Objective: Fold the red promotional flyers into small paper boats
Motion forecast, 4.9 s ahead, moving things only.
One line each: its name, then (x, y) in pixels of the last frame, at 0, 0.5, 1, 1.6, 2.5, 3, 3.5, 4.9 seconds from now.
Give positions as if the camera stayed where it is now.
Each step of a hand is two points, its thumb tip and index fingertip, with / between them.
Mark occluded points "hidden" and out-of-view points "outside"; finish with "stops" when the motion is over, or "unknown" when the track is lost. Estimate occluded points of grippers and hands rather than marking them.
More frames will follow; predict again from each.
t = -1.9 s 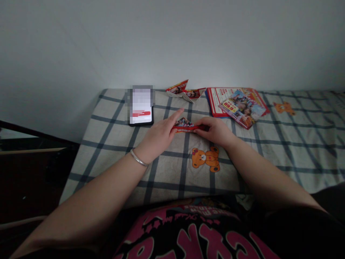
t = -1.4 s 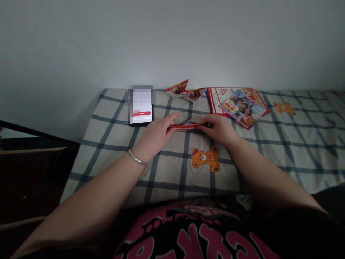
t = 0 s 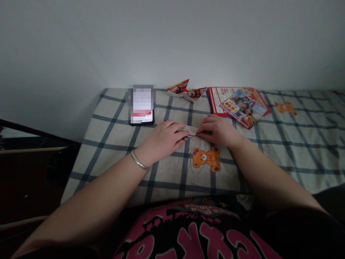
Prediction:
right hand: (198, 134)/(198, 136) (196, 136)/(199, 134) (196, 135)/(200, 133) (197, 131)/(197, 129) (198, 133)/(196, 126) (201, 133)/(197, 124) (208, 132)/(197, 127) (192, 137)/(186, 124)

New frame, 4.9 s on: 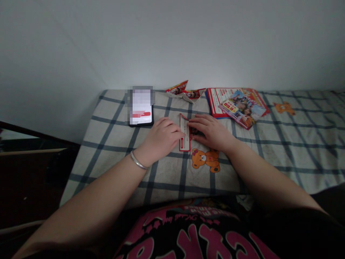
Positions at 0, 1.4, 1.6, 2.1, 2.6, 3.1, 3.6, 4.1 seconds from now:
left hand: (179, 137)/(183, 137) (179, 136)/(178, 127) (182, 138)/(178, 126) (182, 142)/(176, 131) (180, 133)/(184, 130) (174, 129)/(174, 131) (171, 131)/(174, 131) (182, 139)/(187, 134)
right hand: (191, 137)/(185, 125) (188, 141)/(185, 125) (187, 143)/(185, 125) (186, 145)/(185, 126) (190, 136)/(192, 132) (195, 131)/(196, 132) (197, 135)/(195, 135) (193, 136)/(193, 136)

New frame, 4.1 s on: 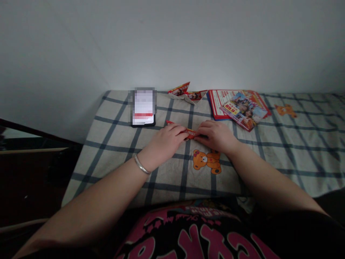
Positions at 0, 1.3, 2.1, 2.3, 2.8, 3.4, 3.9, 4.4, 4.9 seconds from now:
left hand: (183, 140)/(188, 135) (182, 141)/(193, 137) (186, 145)/(193, 139) (186, 145)/(192, 139) (186, 144)/(192, 140) (189, 144)/(196, 137) (186, 145)/(193, 140) (183, 142)/(187, 139) (184, 141)/(188, 126)
right hand: (194, 137)/(195, 137) (194, 134)/(198, 134) (202, 131)/(198, 132) (199, 133)/(196, 130) (199, 134)/(195, 126) (205, 133)/(196, 125) (203, 133)/(195, 125) (205, 133)/(195, 128) (195, 136)/(193, 129)

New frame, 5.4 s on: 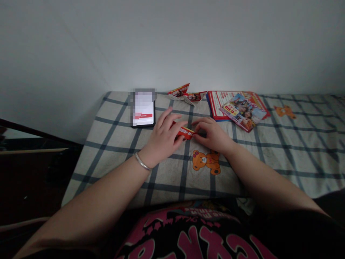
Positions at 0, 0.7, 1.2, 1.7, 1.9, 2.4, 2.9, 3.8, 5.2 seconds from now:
folded red promotional flyer: (184, 132) (180, 125) (178, 124) (176, 124) (176, 126) (178, 128) (181, 128) (184, 128) (182, 131)
left hand: (181, 135)/(187, 123) (181, 128)/(170, 104) (182, 132)/(177, 107) (179, 129)/(175, 106) (178, 128)/(173, 108) (180, 128)/(175, 108) (178, 128)/(179, 111) (177, 129)/(182, 119) (171, 134)/(174, 133)
right hand: (194, 136)/(196, 135) (191, 141)/(193, 140) (183, 142)/(189, 143) (180, 141)/(183, 139) (181, 141)/(180, 136) (182, 136)/(180, 128) (184, 134)/(182, 126) (192, 126)/(191, 125) (191, 136)/(189, 138)

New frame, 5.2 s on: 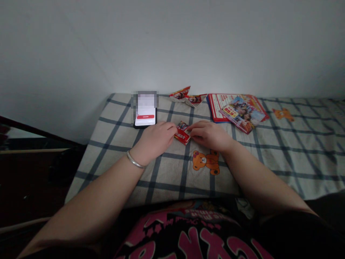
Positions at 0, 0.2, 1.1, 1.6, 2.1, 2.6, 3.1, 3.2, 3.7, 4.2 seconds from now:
left hand: (172, 135)/(175, 134) (175, 136)/(179, 132) (181, 141)/(186, 134) (182, 140)/(185, 135) (177, 134)/(179, 124) (171, 132)/(177, 124) (173, 131)/(180, 125) (173, 132)/(180, 125) (173, 133)/(179, 128) (173, 134)/(178, 129)
right hand: (192, 137)/(189, 139) (192, 137)/(190, 140) (192, 136)/(189, 137) (190, 139)/(186, 138) (191, 134)/(189, 134) (190, 137)/(186, 138) (187, 137)/(183, 135) (188, 137)/(185, 136) (189, 138)/(185, 140) (189, 140)/(183, 144)

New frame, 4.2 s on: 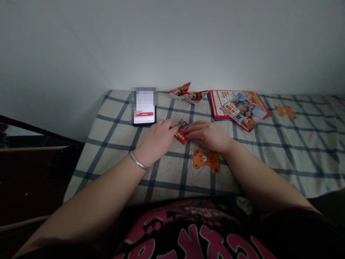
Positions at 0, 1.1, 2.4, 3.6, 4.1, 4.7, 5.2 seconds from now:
left hand: (173, 132)/(178, 127) (183, 142)/(182, 126) (186, 141)/(182, 121) (187, 140)/(183, 121) (185, 133)/(184, 119) (175, 133)/(178, 126) (174, 140)/(175, 140)
right hand: (189, 138)/(183, 142) (191, 135)/(189, 137) (188, 133)/(186, 129) (202, 134)/(198, 136) (193, 133)/(189, 132) (190, 136)/(189, 133) (193, 136)/(189, 133)

